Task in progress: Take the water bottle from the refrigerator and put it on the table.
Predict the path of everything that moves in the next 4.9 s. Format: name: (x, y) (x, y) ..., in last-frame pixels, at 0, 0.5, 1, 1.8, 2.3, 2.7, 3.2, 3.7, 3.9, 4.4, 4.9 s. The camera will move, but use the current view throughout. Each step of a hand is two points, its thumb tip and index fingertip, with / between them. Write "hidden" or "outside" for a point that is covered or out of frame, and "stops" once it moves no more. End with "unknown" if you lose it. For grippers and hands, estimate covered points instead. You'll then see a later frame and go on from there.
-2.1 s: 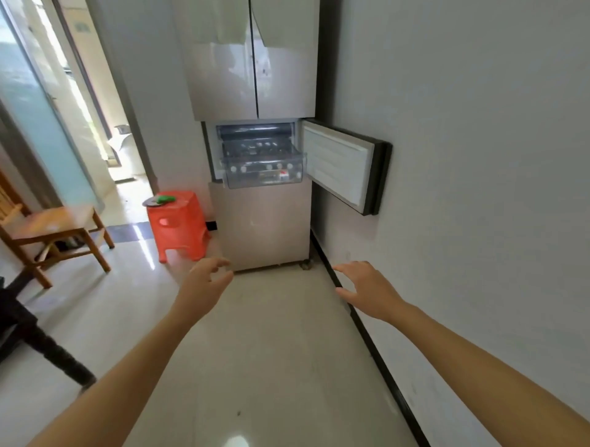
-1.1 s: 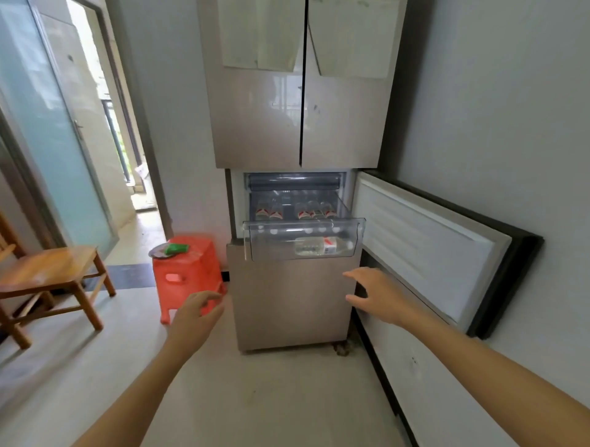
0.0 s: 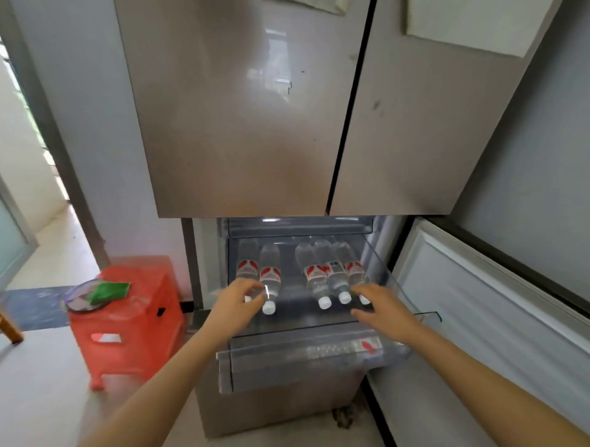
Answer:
small water bottle with red label: (270, 275) (270, 275) (272, 272) (278, 298) (276, 301) (289, 280) (278, 286) (288, 270) (309, 244) (362, 236) (385, 290)
small water bottle with red label: (313, 274) (313, 274) (316, 271) (319, 296) (318, 301) (322, 278) (331, 284) (355, 260) (380, 232) (473, 237) (515, 303)
left hand: (264, 292)/(266, 283) (288, 287)/(284, 286) (276, 310)/(273, 303) (263, 309)/(287, 293) (264, 312)/(289, 304) (296, 289)/(290, 263) (289, 287)/(274, 263) (306, 266)/(290, 246) (325, 240)/(312, 217) (375, 220)/(368, 199) (397, 274)/(391, 254)
right hand: (348, 309)/(346, 287) (337, 295)/(334, 284) (320, 304)/(315, 297) (323, 294)/(307, 286) (339, 314)/(316, 305) (321, 290)/(314, 267) (325, 292)/(325, 272) (345, 264)/(351, 242) (371, 238)/(377, 214) (459, 238)/(474, 214) (498, 300)/(519, 273)

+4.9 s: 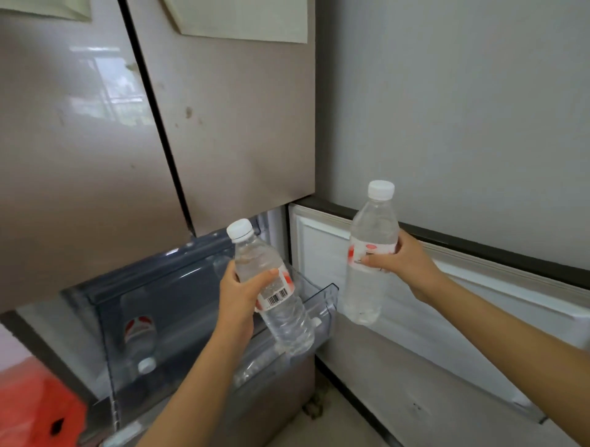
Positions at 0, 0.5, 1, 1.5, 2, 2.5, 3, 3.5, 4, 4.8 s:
small water bottle with red label: (271, 290) outside hidden hidden hidden hidden hidden hidden hidden hidden
small water bottle with red label: (371, 254) (364, 323) outside hidden hidden hidden hidden hidden hidden hidden
left hand: (272, 272)/(261, 255) outside/(248, 445) unknown
right hand: (356, 258)/(364, 229) (356, 336)/(342, 298) outside unknown

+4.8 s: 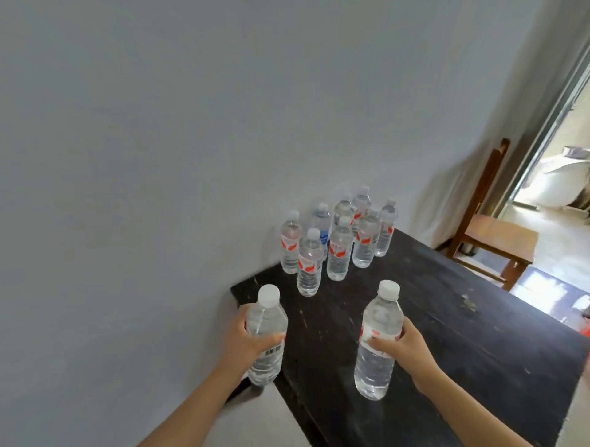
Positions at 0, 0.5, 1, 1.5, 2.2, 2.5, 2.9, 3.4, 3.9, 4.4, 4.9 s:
small water bottle with red label: (266, 337) (312, 287) (327, 285) (327, 284) (332, 279) (332, 279) (338, 276) stops
small water bottle with red label: (379, 341) (373, 303) (387, 290) (367, 261) stops
left hand: (288, 334)/(267, 310) (325, 290)/(315, 270) (341, 292)/(328, 274) (339, 294)/(327, 273) (351, 281)/(324, 273) (350, 283)/(322, 273) (355, 281)/(332, 266) (354, 284)/(334, 262) (335, 295)/(310, 280) (341, 294)/(333, 287) (328, 303)/(332, 304)
right hand: (363, 338)/(377, 315) (361, 303)/(382, 295) (376, 293)/(396, 283) (358, 265)/(375, 255) (357, 269)/(372, 258) (358, 270)/(372, 260) (358, 271)/(373, 260) (357, 271)/(373, 260) (374, 296)/(396, 281) (416, 321)/(435, 316) (404, 433)/(446, 442)

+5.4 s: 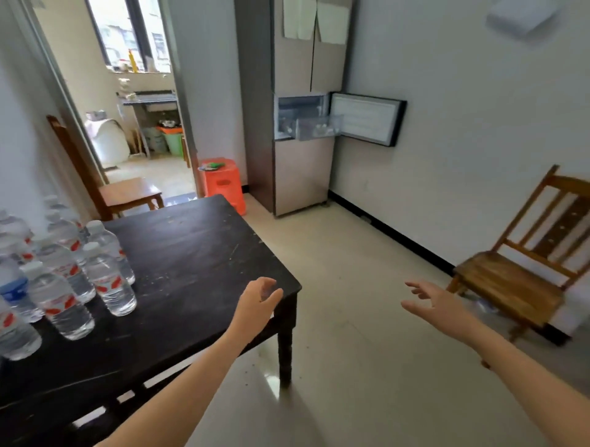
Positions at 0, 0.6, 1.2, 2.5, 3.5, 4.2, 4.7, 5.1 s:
left hand: (278, 287)/(275, 279) (436, 319)/(424, 304) (468, 227)/(460, 222) (462, 176)/(455, 174) (420, 128)/(415, 126) (371, 119)/(368, 119) (355, 121)/(353, 119) (346, 107)/(343, 106)
right hand: (399, 301)/(403, 281) outside outside (534, 189)/(526, 178) (454, 132)/(448, 123) (402, 121)/(397, 115) (385, 121)/(381, 117) (361, 113)/(357, 109)

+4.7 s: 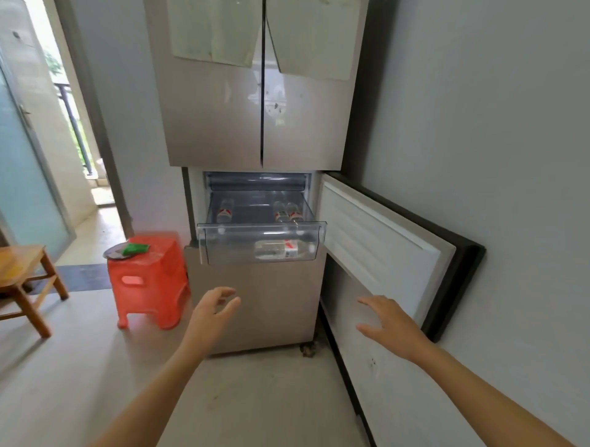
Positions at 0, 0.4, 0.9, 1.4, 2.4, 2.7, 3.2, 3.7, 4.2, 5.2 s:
tall water bottle with red label: (225, 212) (225, 212) (225, 212) (225, 212) (225, 214) (225, 216) (226, 220) (227, 227) (239, 224) (247, 182)
tall clear water bottle with red label: (283, 248) (283, 248) (283, 248) (283, 248) (280, 240) (271, 230) (266, 227) (266, 235) (268, 221) (296, 168)
left hand: (236, 300)/(237, 293) (258, 235)/(257, 228) (239, 216)/(238, 212) (238, 206)/(233, 206) (230, 234)/(226, 224) (229, 230)/(224, 231) (230, 232)/(233, 229) (222, 231)/(238, 227) (238, 229)/(246, 216) (246, 163)/(245, 159)
right hand: (353, 322)/(355, 294) (316, 250)/(315, 234) (293, 224)/(290, 216) (286, 211)/(284, 209) (280, 246)/(269, 242) (268, 229)/(266, 229) (260, 229)/(265, 220) (279, 236)/(261, 238) (267, 226)/(260, 221) (297, 171)/(299, 172)

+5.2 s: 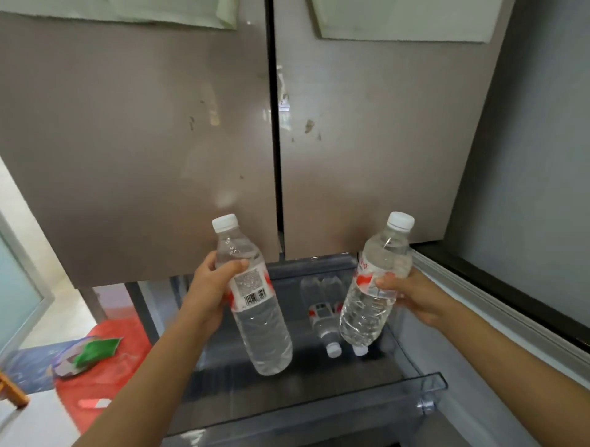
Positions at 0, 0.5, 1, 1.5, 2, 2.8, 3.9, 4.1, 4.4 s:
tall water bottle with red label: (252, 295) (299, 327) outside hidden hidden hidden hidden hidden hidden
tall clear water bottle with red label: (376, 282) (454, 329) outside hidden hidden hidden hidden hidden hidden
left hand: (245, 264)/(242, 253) (295, 276)/(299, 277) outside unknown
right hand: (382, 293)/(366, 264) (447, 318)/(412, 286) outside unknown

